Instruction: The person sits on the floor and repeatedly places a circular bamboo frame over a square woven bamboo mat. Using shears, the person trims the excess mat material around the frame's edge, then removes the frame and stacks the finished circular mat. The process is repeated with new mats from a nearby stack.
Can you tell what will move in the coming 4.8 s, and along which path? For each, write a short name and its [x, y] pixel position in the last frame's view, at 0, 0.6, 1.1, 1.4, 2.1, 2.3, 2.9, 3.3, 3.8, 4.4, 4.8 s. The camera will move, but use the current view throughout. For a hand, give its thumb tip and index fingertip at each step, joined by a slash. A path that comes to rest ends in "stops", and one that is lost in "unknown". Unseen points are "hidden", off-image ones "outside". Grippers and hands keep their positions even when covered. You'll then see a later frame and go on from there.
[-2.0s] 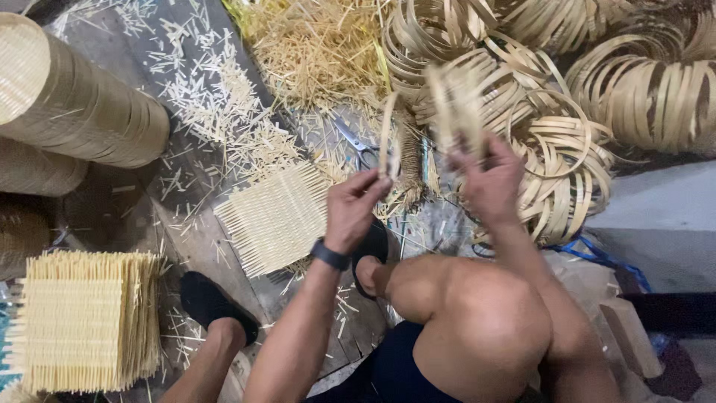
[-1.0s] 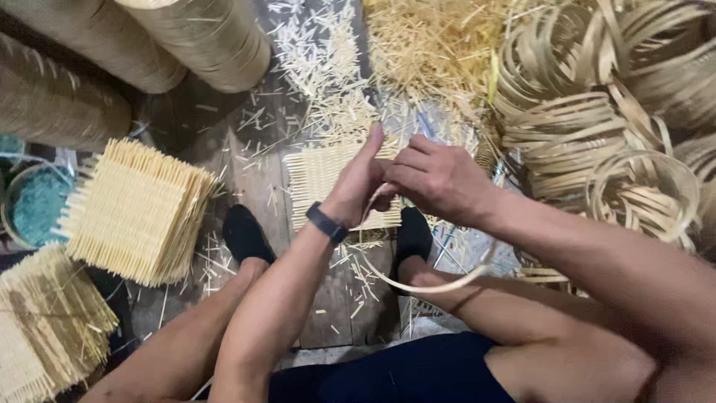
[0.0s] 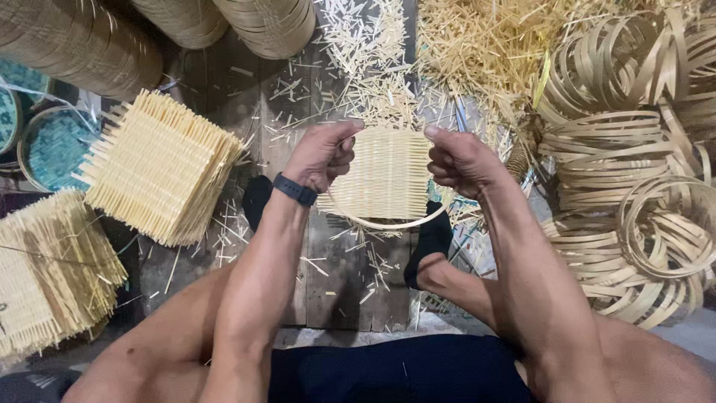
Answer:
thin bamboo hoop: [387, 174] [380, 168] [375, 170] [376, 175] [376, 176] [376, 178] [385, 165] [379, 174] [370, 176] [371, 165] [381, 151]
woven bamboo mat: [380, 174] [380, 174] [380, 174] [380, 174] [380, 174] [380, 174] [389, 144] [378, 163] [374, 171] [377, 140] [386, 118]
metal shears: [462, 118] [462, 118] [462, 118] [462, 118] [462, 118] [462, 118] [462, 118] [462, 118] [462, 118] [464, 152] [462, 158]
round wooden mold: hidden hidden hidden hidden hidden hidden hidden hidden hidden [370, 166] [382, 151]
left hand: [359, 123]/[344, 144] [330, 125]/[339, 142] [337, 169]/[333, 157] [338, 171]/[333, 164] [337, 172]/[335, 165] [338, 174]/[335, 167] [373, 131]/[374, 129] [370, 133]/[369, 134] [366, 140]/[359, 138] [356, 196]/[351, 168] [393, 177]/[383, 142]
right hand: [434, 127]/[455, 151] [426, 139]/[421, 153] [412, 168]/[417, 163] [413, 172]/[418, 167] [413, 173]/[417, 171] [414, 173]/[419, 170] [363, 196]/[359, 168] [388, 126]/[385, 124] [431, 111]/[431, 111] [455, 183]/[471, 170] [454, 187]/[461, 181]

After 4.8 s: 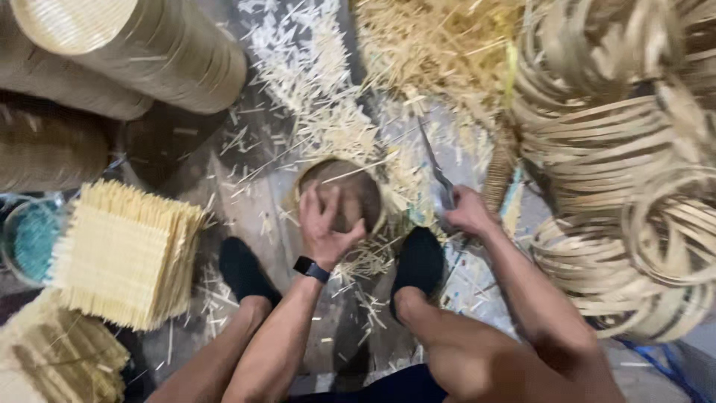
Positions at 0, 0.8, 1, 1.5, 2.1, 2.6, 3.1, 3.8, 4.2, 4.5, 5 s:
thin bamboo hoop: [339, 201] [349, 206] [347, 207] [352, 211] [343, 215] [344, 220] [347, 220] [339, 218] [342, 218] [342, 217] [356, 222]
metal shears: [441, 181] [394, 185] [408, 189] [402, 188] [391, 191] [376, 194] [354, 196] [342, 201] [333, 201] [367, 180] [361, 181]
round wooden mold: [340, 201] [350, 207] [349, 208] [354, 211] [346, 215] [347, 218] [350, 219] [343, 218] [346, 218] [345, 218] [357, 229]
left hand: [359, 226]/[339, 193] [366, 228]/[334, 189] [365, 232]/[338, 188] [354, 242]/[351, 192] [355, 239]/[338, 193] [355, 244]/[353, 196] [368, 243]/[331, 197] [363, 244]/[341, 194] [363, 246]/[347, 197] [361, 247]/[349, 199] [347, 187]/[346, 181]
right hand: [438, 211]/[447, 200] [411, 205]/[432, 183] [424, 198]/[435, 185] [421, 202]/[440, 186] [417, 202]/[429, 189] [407, 206]/[430, 182] [406, 204]/[419, 177] [409, 203]/[423, 177] [414, 202]/[425, 180] [428, 193]/[443, 189] [387, 211]/[390, 209]

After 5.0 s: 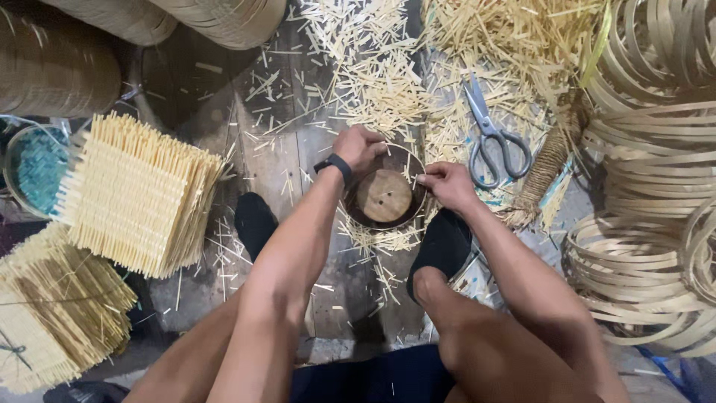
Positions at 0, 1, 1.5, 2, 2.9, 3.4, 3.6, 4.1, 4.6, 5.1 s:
thin bamboo hoop: [385, 186] [384, 188] [380, 182] [391, 179] [376, 115] hidden hidden hidden hidden hidden
woven bamboo mat: hidden hidden hidden [388, 170] [376, 115] hidden hidden hidden hidden hidden
round wooden mold: [384, 194] [385, 185] [382, 179] [402, 177] [487, 166] [484, 165] [487, 163] [461, 154] [367, 173] [365, 173]
woven bamboo mat: [126, 198] [126, 198] [126, 198] [126, 198] [126, 198] [126, 198] [126, 198] [126, 198] [126, 198] outside
left hand: [380, 147]/[380, 140] [348, 172]/[342, 169] [356, 191]/[359, 195] [367, 178]/[366, 163] [350, 163]/[368, 146] unknown
right hand: [420, 178]/[422, 177] [426, 190]/[426, 191] [411, 201]/[412, 209] [395, 197]/[416, 160] [460, 188]/[495, 142] [458, 186]/[495, 136] [459, 184]/[495, 136] [467, 156]/[483, 127] [409, 180]/[403, 193] [419, 185]/[411, 194]

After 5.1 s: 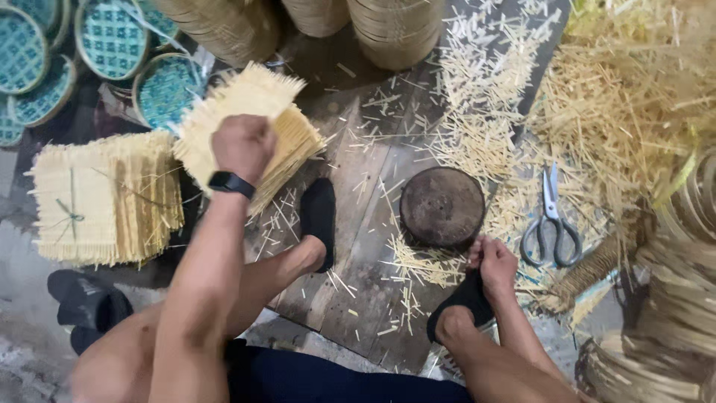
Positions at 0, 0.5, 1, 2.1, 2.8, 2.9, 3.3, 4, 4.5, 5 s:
woven bamboo mat: [237, 121] [467, 211] [450, 212] [466, 223] stops
thin bamboo hoop: hidden hidden hidden [659, 246] [462, 315] [469, 300] [491, 215] [462, 207] stops
left hand: [275, 133]/[273, 135] [433, 229]/[435, 208] [405, 204]/[395, 192] [588, 304]/[608, 285] [460, 162]/[452, 218] [457, 164]/[448, 208] [440, 141]/[441, 165] [421, 164]/[422, 161] [415, 194]/[411, 188] [420, 193]/[416, 184]
right hand: [488, 235]/[475, 241] [486, 228]/[492, 220] [504, 235]/[526, 232] [666, 308]/[683, 307] [450, 227]/[462, 227] [459, 212]/[476, 200] [603, 197]/[565, 211] [516, 212]/[519, 209] [500, 222]/[507, 218] [503, 218]/[511, 215]

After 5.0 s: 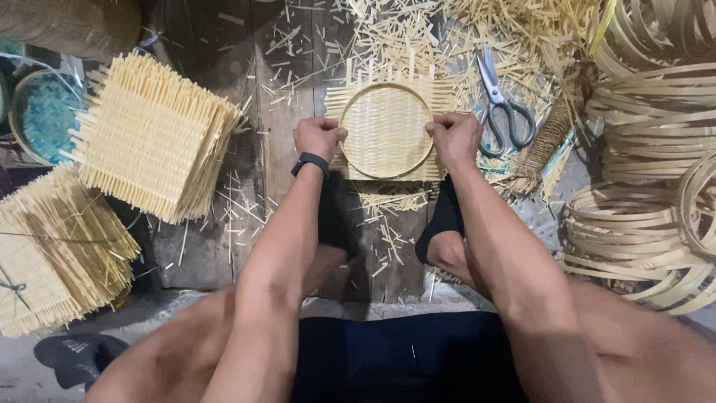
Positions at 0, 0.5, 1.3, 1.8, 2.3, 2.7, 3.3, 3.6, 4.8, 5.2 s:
metal shears: [498, 101] [498, 101] [498, 101] [498, 101] [498, 101] [498, 101] [498, 101] [498, 101] [483, 123] [468, 132]
woven bamboo mat: [387, 129] [387, 129] [408, 116] [407, 115] [408, 116] [407, 114] [399, 101] [394, 107] [411, 63] [416, 63]
left hand: [343, 133]/[335, 125] [342, 133]/[336, 125] [390, 87]/[389, 82] [389, 85]/[388, 87] [391, 84]/[388, 83] [389, 87]/[387, 88] [379, 84]/[375, 91] [376, 93]/[371, 97] [404, 156]/[379, 108] [393, 175]/[405, 121]
right hand: [430, 126]/[437, 119] [429, 130]/[435, 125] [391, 176]/[398, 174] [388, 175]/[384, 189] [389, 177]/[385, 187] [397, 178]/[395, 189] [394, 82]/[395, 78] [400, 88]/[398, 90] [481, 148]/[495, 131] [464, 150]/[483, 133]

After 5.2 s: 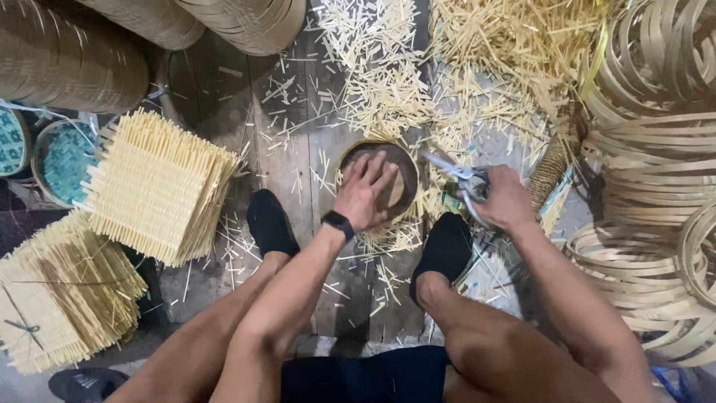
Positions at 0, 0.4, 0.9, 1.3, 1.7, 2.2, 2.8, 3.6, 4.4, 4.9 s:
metal shears: [465, 175] [448, 171] [437, 164] [439, 161] [436, 162] [436, 161] [440, 165] [489, 144] stops
round wooden mold: [378, 180] [379, 183] [388, 191] [384, 188] [385, 191] [382, 187] [382, 187] [386, 188] [390, 201] [395, 197]
woven bamboo mat: [378, 139] [376, 141] [371, 158] [342, 177] [353, 160] [346, 157] [372, 142] hidden hidden hidden
thin bamboo hoop: [378, 180] [378, 182] [387, 189] [383, 188] [385, 191] [382, 186] [382, 187] [386, 189] [390, 200] [395, 197]
left hand: [386, 217]/[396, 167] [398, 207]/[380, 162] [382, 225]/[403, 176] [401, 218]/[382, 167] [382, 225]/[394, 173] [392, 212]/[374, 162] [399, 207]/[370, 158] [400, 210]/[384, 164] [379, 159]/[375, 153] [357, 189]/[351, 186]
right hand: [459, 195]/[480, 177] [452, 181]/[468, 169] [457, 180]/[472, 160] [451, 183]/[474, 161] [455, 179]/[470, 157] [450, 180]/[468, 159] [452, 179]/[470, 158] [481, 172]/[511, 158] [424, 185]/[429, 182] [431, 201]/[434, 203]

